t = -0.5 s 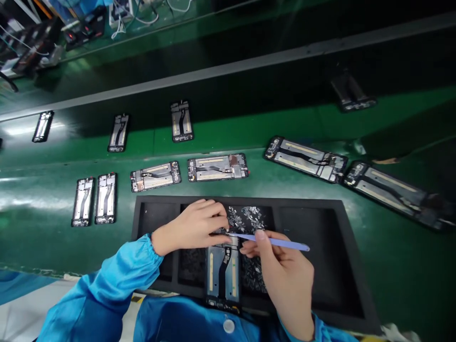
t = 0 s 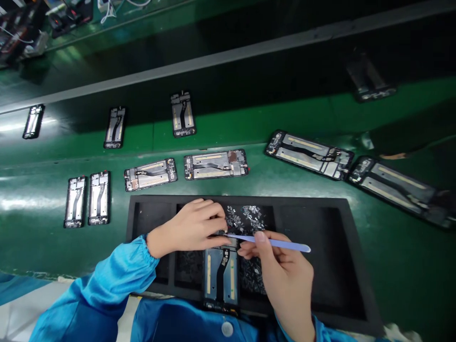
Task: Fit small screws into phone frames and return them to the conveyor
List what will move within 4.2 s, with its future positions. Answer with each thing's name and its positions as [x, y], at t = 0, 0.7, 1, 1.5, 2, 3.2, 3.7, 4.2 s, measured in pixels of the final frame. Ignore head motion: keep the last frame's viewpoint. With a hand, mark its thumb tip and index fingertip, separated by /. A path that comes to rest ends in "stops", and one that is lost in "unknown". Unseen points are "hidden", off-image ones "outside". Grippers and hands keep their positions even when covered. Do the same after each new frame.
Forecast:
purple tweezers: [269, 242] [290, 238] [286, 235] [279, 215] [292, 228] [250, 240] [249, 239] hidden
left hand: [233, 243]/[221, 230] [228, 221]/[220, 223] [219, 211]/[214, 213] [219, 213]/[213, 217] [212, 214]/[210, 219] [205, 224]/[212, 235] [205, 223]/[212, 235] [207, 230]/[210, 237]
right hand: [256, 232]/[252, 240] [265, 231]/[262, 225] [264, 227]/[262, 225] [262, 206]/[259, 218] [261, 220]/[262, 228] [226, 236]/[224, 233] [227, 235]/[226, 231] unknown

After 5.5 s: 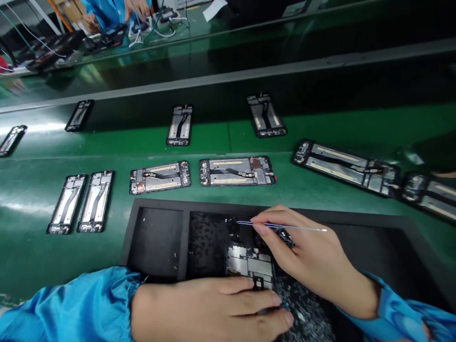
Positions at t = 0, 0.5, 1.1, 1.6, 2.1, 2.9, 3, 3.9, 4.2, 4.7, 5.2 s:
purple tweezers: [281, 226] [282, 230] [283, 234] [278, 235] [338, 245] [302, 264] [298, 262] [301, 268] [305, 266] [307, 265] [348, 251]
left hand: outside outside outside outside [228, 234]/[236, 233] [236, 243]/[244, 251] [237, 245]/[243, 252] [238, 245]/[245, 249] [238, 243]/[245, 248] [241, 244]/[245, 250] [236, 247]/[244, 252]
right hand: [260, 222]/[254, 225] [258, 225]/[254, 229] [258, 228]/[253, 231] [256, 227]/[252, 232] [299, 247]/[286, 253] [291, 264]/[268, 269] [288, 262]/[266, 269] [297, 261]/[269, 272] [281, 253]/[270, 265] [280, 252]/[268, 260] unknown

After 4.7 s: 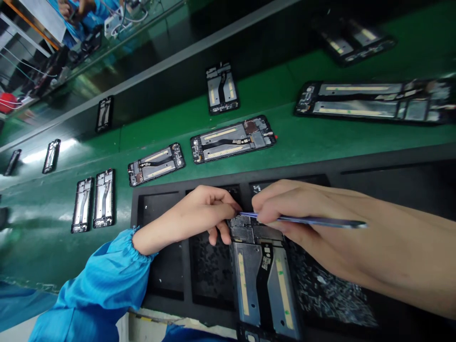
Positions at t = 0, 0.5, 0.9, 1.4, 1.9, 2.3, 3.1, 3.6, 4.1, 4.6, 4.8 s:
purple tweezers: [302, 219] [344, 191] [401, 152] outside hidden hidden hidden [325, 185] [324, 173] stops
phone frame with black ribbon cable: [264, 278] [264, 278] [264, 278] [264, 278] [239, 241] [166, 54] outside stops
phone frame with black ribbon cable: [222, 87] [222, 87] [222, 87] [222, 87] [222, 87] [222, 87] [295, 32] [252, 256] [257, 263] stops
left hand: [236, 214]/[240, 219] [233, 218]/[239, 221] [228, 220]/[239, 220] [214, 241]/[213, 220] [240, 247]/[206, 195] [192, 60]/[176, 59] [293, 60]/[240, 43] [270, 269]/[201, 216] [262, 222]/[256, 202] [261, 218]/[255, 201] [262, 217]/[256, 201]

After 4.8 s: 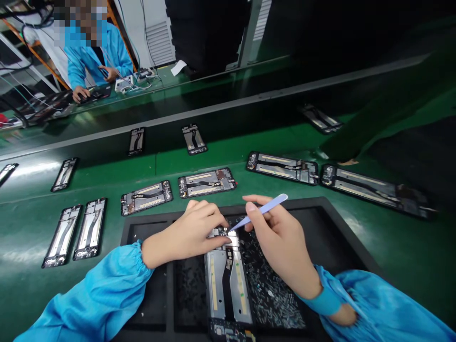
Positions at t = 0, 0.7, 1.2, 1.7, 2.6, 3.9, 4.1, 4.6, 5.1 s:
purple tweezers: [259, 212] [257, 211] [290, 249] [288, 265] [218, 213] [212, 218] [211, 217] [218, 213] [224, 212]
left hand: [229, 242]/[225, 230] [229, 243]/[225, 230] [228, 226]/[222, 230] [229, 223]/[223, 229] [268, 328]/[237, 261] [239, 284]/[233, 260] [241, 284]/[233, 261] [241, 285]/[233, 260] [264, 316]/[237, 260]
right hand: [247, 204]/[242, 200] [244, 204]/[240, 201] [269, 235]/[263, 231] [281, 258]/[263, 252] [207, 217]/[208, 224] [203, 220]/[201, 221] [202, 218]/[201, 221] [206, 213]/[204, 214] [204, 213]/[218, 224]

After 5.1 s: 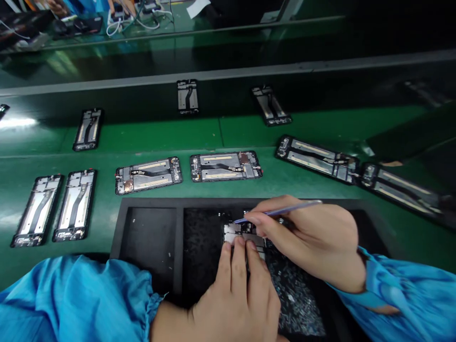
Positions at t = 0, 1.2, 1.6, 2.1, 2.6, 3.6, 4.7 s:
purple tweezers: [276, 212] [274, 200] [290, 197] [266, 193] [258, 190] [287, 164] [327, 159]
phone frame with black ribbon cable: [245, 264] [245, 264] [245, 264] [245, 264] [245, 264] [231, 176] [231, 93]
phone frame with black ribbon cable: [187, 97] [187, 97] [187, 97] [187, 97] [187, 97] [187, 97] [271, 134]
left hand: [296, 332]/[265, 263] [294, 332]/[265, 262] outside/[265, 264] outside/[266, 264] [308, 334]/[268, 265] [215, 198]/[217, 151] [264, 159]/[228, 116]
right hand: [248, 210]/[256, 224] [252, 201]/[266, 220] [264, 194]/[270, 214] [253, 183]/[264, 214] [243, 178]/[260, 208] [285, 150]/[273, 156] [325, 138]/[332, 162]

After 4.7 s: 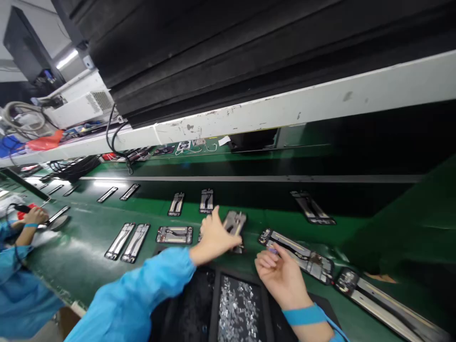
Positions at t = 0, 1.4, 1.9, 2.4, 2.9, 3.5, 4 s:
purple tweezers: [273, 250] [237, 270] [235, 268] [267, 250] [268, 292] [269, 318] [260, 329]
phone frame with black ribbon cable: [233, 226] [222, 316] stops
left hand: [236, 240]/[218, 212] [227, 313]/[221, 289] [226, 288]/[215, 285] [225, 328]/[226, 321] outside outside outside
right hand: [272, 236]/[274, 252] [230, 261]/[231, 254] [223, 248]/[226, 249] [250, 239]/[251, 246] [251, 289]/[249, 288] [256, 305]/[249, 296] [257, 323]/[242, 306]

